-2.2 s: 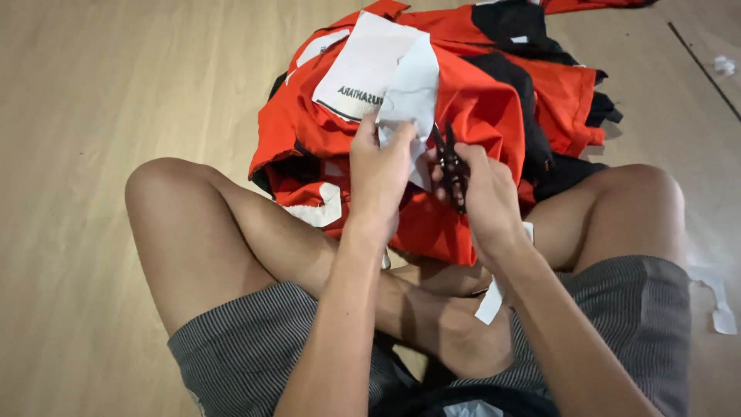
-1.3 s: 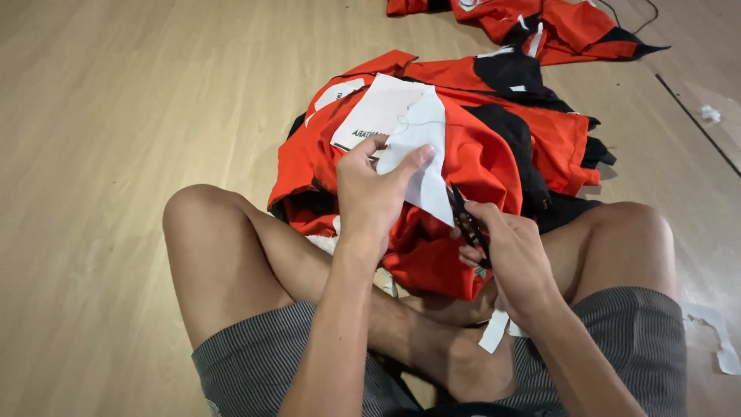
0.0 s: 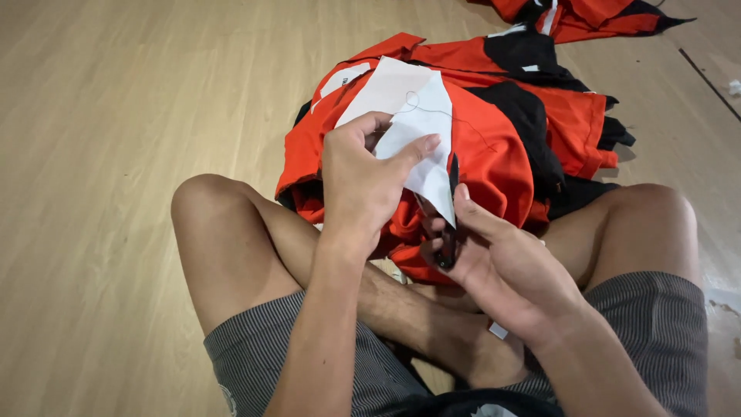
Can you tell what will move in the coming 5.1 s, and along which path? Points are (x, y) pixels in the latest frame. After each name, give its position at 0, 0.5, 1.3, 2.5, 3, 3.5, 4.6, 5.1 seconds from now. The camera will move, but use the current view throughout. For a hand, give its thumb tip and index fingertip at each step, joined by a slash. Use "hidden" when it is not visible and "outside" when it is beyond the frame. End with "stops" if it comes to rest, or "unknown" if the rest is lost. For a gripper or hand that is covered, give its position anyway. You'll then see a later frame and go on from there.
black thread snips: (448, 226) (454, 237) (450, 231) (462, 170) (467, 177) (489, 185) (455, 186) (455, 174)
large pointed piece of white backing: (423, 145) (424, 148) (425, 156) (432, 177) (436, 187) (421, 153) (424, 183) (413, 166)
left hand: (431, 147)/(410, 131) (435, 153)/(413, 133) (432, 162)/(417, 146) (450, 191)/(431, 175) (456, 205)/(435, 185) (419, 156)/(429, 162) (431, 171)/(437, 172) (422, 144)/(428, 141)
right hand: (464, 195)/(439, 195) (468, 207)/(435, 207) (469, 209)/(436, 202) (471, 167)/(449, 174) (472, 160)/(447, 167) (490, 154)/(469, 190) (451, 156)/(437, 182) (462, 139)/(447, 164)

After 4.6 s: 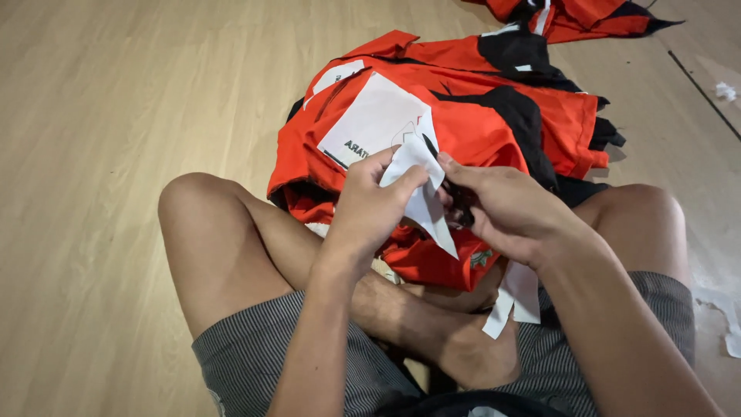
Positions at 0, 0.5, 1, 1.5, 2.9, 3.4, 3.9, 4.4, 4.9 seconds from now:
black thread snips: (452, 188) (452, 176) (449, 168) (455, 174) (520, 144) (513, 156) (570, 104) (504, 161) (551, 145)
large pointed piece of white backing: (421, 185) (409, 169) (423, 194) (424, 200) (391, 269) (345, 243) stops
left hand: (428, 173)/(434, 173) (419, 145)/(425, 142) (422, 166)/(434, 168) (427, 170)/(429, 182) (407, 234)/(402, 206) (449, 172)/(448, 176) (446, 147)/(439, 163) (450, 135)/(453, 144) (460, 149)/(467, 147)
right hand: (448, 157)/(434, 183) (459, 141)/(445, 166) (456, 137)/(446, 172) (456, 133)/(442, 167) (485, 150)/(492, 173) (491, 165)/(496, 191) (536, 115)/(529, 105) (466, 194)/(482, 184) (520, 161)/(521, 185)

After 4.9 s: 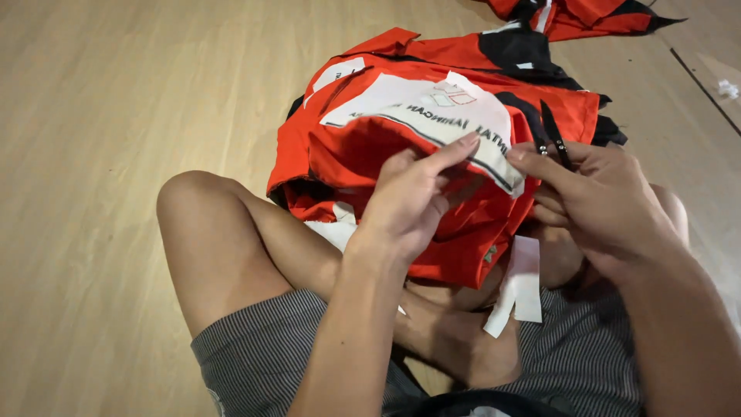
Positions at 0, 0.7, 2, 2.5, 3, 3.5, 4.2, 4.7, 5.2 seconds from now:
black thread snips: (553, 141) (534, 66) (497, 144) (499, 143) (498, 146) (496, 148) (505, 151) (504, 154) (508, 172)
orange and black embroidered shirt: (417, 156) (411, 133) (407, 169) stops
left hand: (463, 145)/(469, 143) (421, 103)/(416, 88) (467, 136)/(468, 143) stops
right hand: (522, 158)/(523, 182) (487, 81)/(492, 72) (501, 167)/(500, 149) (506, 167)/(499, 154) (501, 168)/(508, 145) (499, 172)/(506, 148) (510, 171)/(504, 158) (508, 174)/(508, 154) (519, 172)/(494, 172)

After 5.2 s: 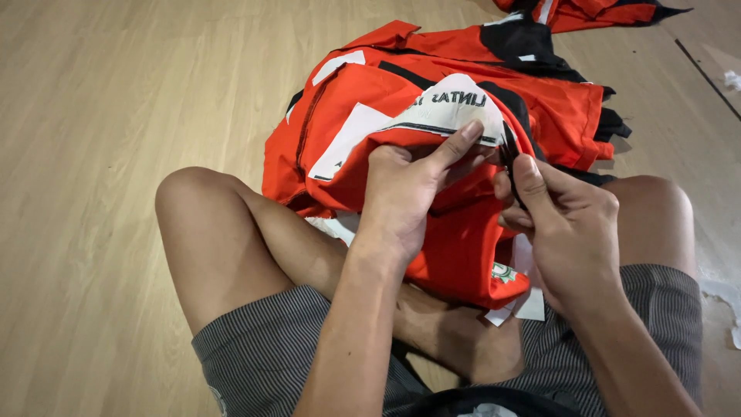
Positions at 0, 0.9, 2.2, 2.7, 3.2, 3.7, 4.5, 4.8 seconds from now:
black thread snips: (512, 166) (520, 150) (524, 142) (560, 158) (581, 150) (542, 143) (541, 131) (544, 135)
left hand: (470, 133)/(473, 134) (493, 151)/(491, 149) (496, 156)/(494, 152) (482, 149)/(488, 145) (480, 159)/(489, 153) (487, 162)/(483, 145) (485, 153)/(490, 150) (488, 155)/(495, 155)
right hand: (523, 166)/(498, 165) (520, 164)/(529, 143) (524, 160)/(532, 144) (590, 135)/(537, 147) (529, 147)/(532, 149) (505, 145)/(509, 150) (515, 139)/(511, 159) (521, 144)/(509, 157)

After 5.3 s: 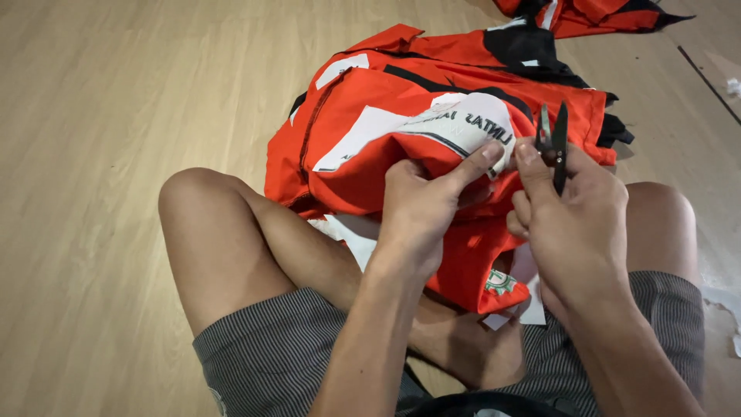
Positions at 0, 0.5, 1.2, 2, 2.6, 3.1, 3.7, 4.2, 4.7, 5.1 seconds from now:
black thread snips: (553, 148) (567, 134) (520, 136) (578, 153) (525, 167) (502, 177) (516, 168) (522, 168) (521, 170) (530, 162)
left hand: (490, 155)/(485, 153) (488, 150)/(486, 149) (485, 137)/(491, 131) (476, 151)/(470, 140) (469, 194)/(467, 180) (462, 205)/(443, 232) (445, 174)/(440, 164) (460, 187)/(450, 163) (459, 153)/(457, 148) (448, 169)/(441, 172)
right hand: (524, 150)/(513, 161) (518, 144)/(522, 138) (520, 157)/(516, 134) (595, 143)/(550, 135) (472, 180)/(483, 162) (492, 196)/(479, 204) (484, 182)/(483, 175) (493, 172)/(498, 191) (483, 179)/(486, 179) (503, 174)/(495, 178)

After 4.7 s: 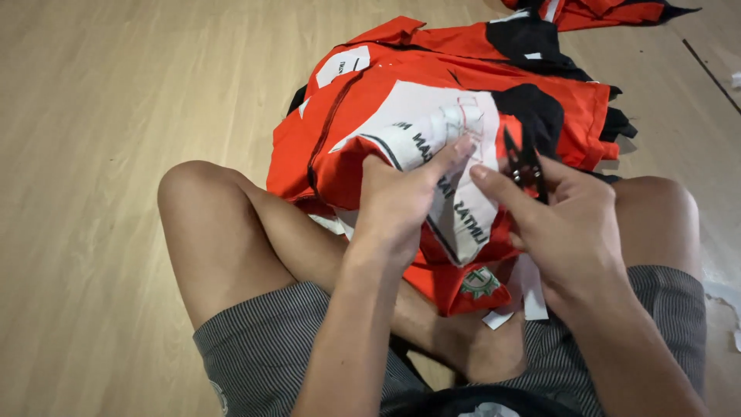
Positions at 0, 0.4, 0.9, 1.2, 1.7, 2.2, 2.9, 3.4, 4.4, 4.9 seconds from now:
black thread snips: (526, 167) (535, 159) (528, 146) (527, 143) (532, 166) (540, 150) (537, 139) (472, 124) (547, 110) (578, 108)
orange and black embroidered shirt: (417, 164) (417, 171) (418, 178) (420, 180) (422, 180) (422, 182) (424, 183) (412, 186) (444, 198) (445, 193)
left hand: (463, 149)/(461, 145) (452, 166)/(445, 169) (438, 182)/(421, 198) (403, 167)/(366, 215) (402, 167)/(407, 153) (444, 200)/(435, 181) (412, 183)/(412, 194) (429, 185)/(430, 175) (431, 179)/(404, 156) (419, 130)/(374, 108)
right hand: (488, 176)/(490, 176) (507, 171)/(499, 175) (489, 160)/(491, 162) (499, 153)/(505, 144) (492, 171)/(500, 160) (506, 166)/(510, 150) (510, 148)/(512, 182) (444, 150)/(450, 149) (504, 141)/(537, 146) (505, 132)/(545, 131)

